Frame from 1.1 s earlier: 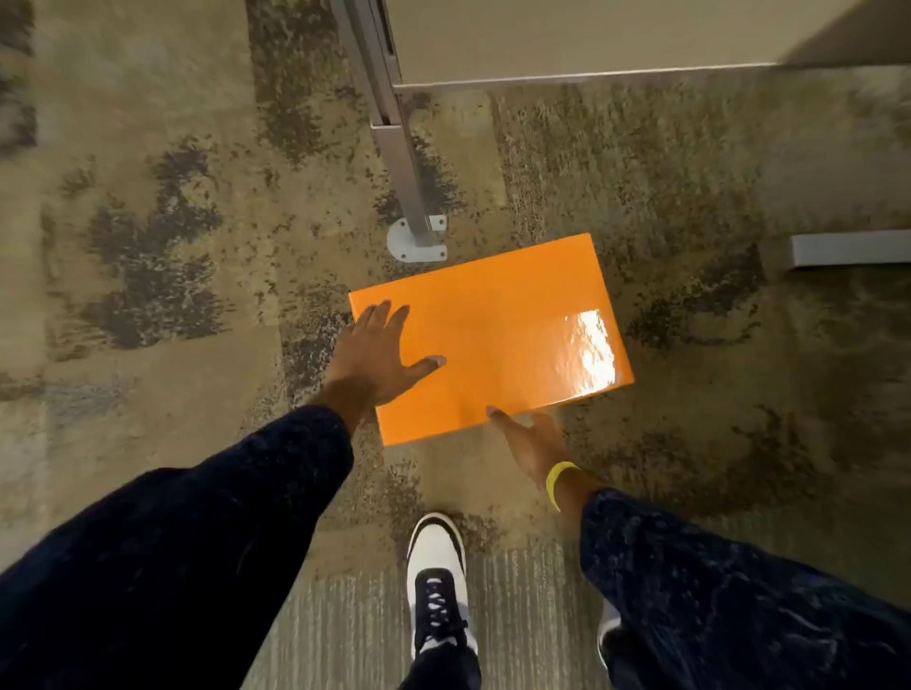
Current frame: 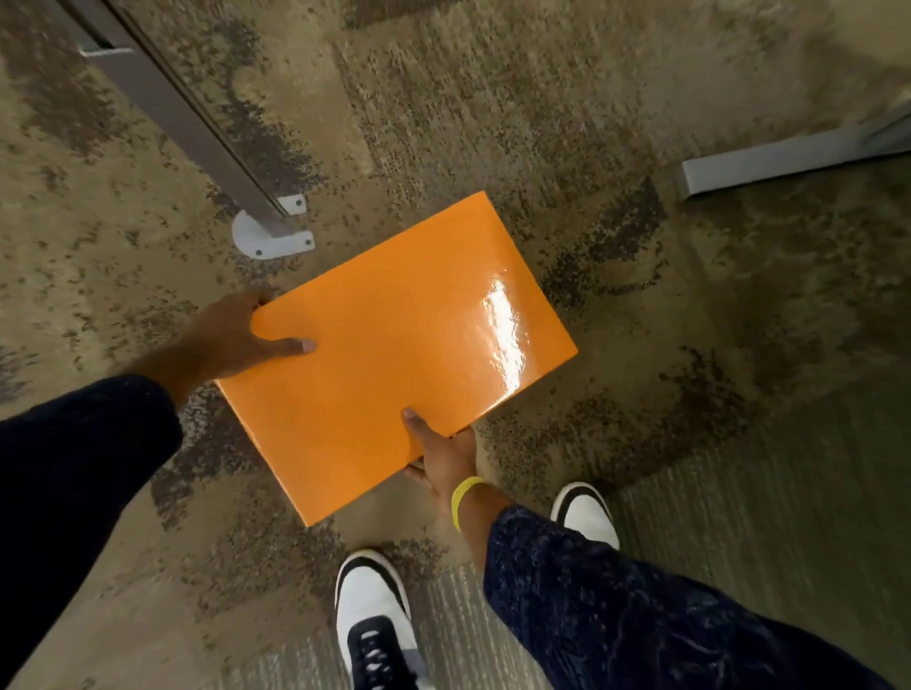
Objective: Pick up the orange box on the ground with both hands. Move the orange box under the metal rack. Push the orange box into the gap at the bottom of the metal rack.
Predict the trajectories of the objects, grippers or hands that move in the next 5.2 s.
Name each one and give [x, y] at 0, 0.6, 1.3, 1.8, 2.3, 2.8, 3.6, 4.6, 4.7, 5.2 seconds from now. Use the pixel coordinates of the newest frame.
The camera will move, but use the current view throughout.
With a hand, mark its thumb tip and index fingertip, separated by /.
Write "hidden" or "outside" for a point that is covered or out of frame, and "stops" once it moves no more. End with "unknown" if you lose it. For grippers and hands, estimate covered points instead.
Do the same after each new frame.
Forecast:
orange box: [396, 356] [550, 360] [796, 320] [820, 290] [833, 271] [864, 270] [891, 274] [891, 274] [891, 274] [859, 273]
left hand: [314, 346]/[281, 316] [461, 350]/[416, 307] [688, 294]/[645, 254] [728, 249]/[705, 224] [745, 244]/[721, 220] [773, 271]/[777, 204] [730, 349]/[756, 270] [721, 318]/[754, 247] [735, 307]/[767, 237] [739, 261]/[718, 213]
right hand: [407, 413]/[430, 417] [564, 426]/[570, 430] [801, 385]/[779, 388] [819, 346]/[810, 355] [834, 326]/[819, 339] [821, 328]/[895, 340] [736, 364]/[817, 352] [738, 356]/[810, 365] [750, 345]/[823, 364] [777, 326]/[798, 385]

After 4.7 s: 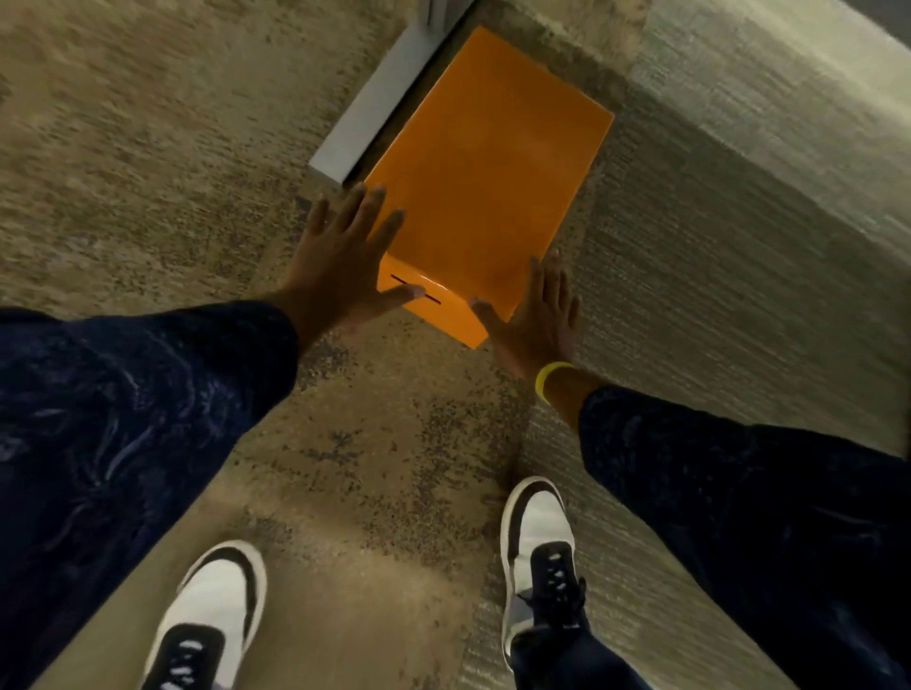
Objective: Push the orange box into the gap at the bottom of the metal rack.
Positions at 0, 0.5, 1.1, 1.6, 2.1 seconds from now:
orange box: [484, 178] [479, 177] [473, 159] [466, 121] [468, 126]
left hand: [423, 285]/[394, 200] [400, 233]/[356, 197] [393, 209]/[373, 184] [390, 174]/[364, 152] [393, 230]/[360, 161]
right hand: [470, 297]/[535, 254] [479, 255]/[544, 272] [476, 256]/[523, 252] [472, 224]/[514, 217] [463, 253]/[533, 213]

